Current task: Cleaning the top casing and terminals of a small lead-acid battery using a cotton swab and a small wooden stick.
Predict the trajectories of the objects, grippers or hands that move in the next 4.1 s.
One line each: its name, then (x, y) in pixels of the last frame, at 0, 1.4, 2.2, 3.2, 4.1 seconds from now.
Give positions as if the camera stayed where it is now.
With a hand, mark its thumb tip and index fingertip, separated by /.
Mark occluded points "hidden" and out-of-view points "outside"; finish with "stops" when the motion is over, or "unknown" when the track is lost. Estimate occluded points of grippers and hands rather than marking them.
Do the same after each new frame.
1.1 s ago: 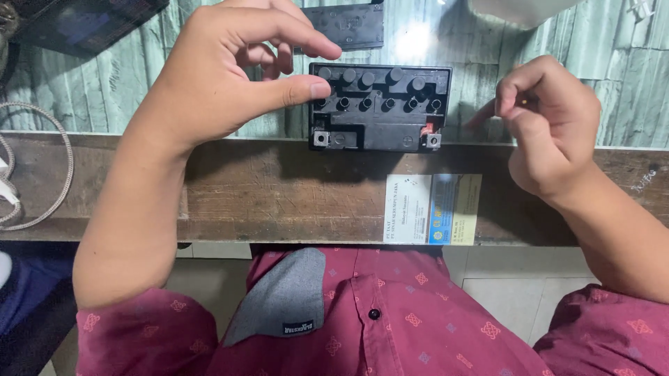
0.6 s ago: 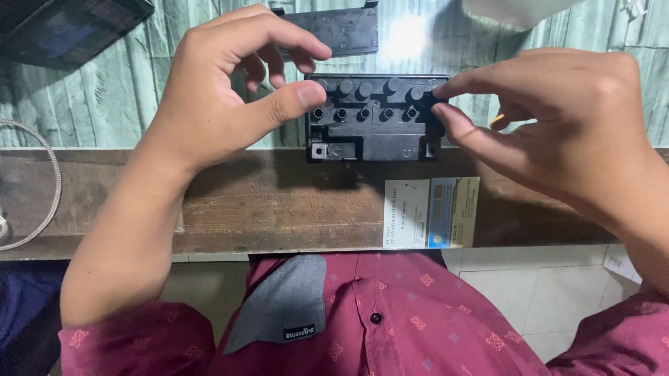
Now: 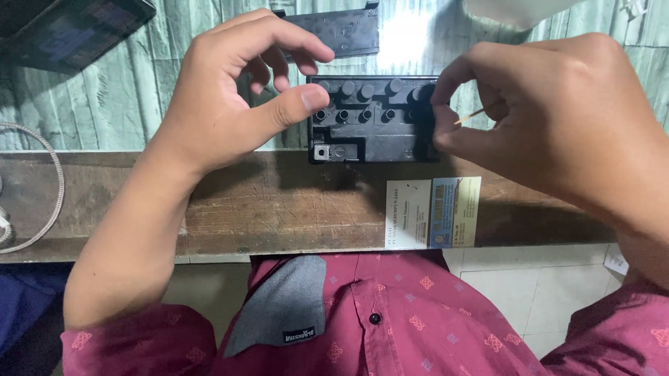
small wooden stick: (470, 115) (497, 128) (450, 129) hidden (571, 85)
small gray rubber battery cap: hidden (430, 94) hidden hidden (448, 103)
left hand: (328, 94)/(325, 63) (331, 97)/(330, 67) (337, 103)/(334, 72) (406, 171)/(423, 151) (440, 104)/(453, 88)
right hand: (453, 113)/(453, 104) (440, 109)/(447, 107) (444, 119)/(447, 121) (442, 154)/(446, 157) (506, 86)/(515, 80)

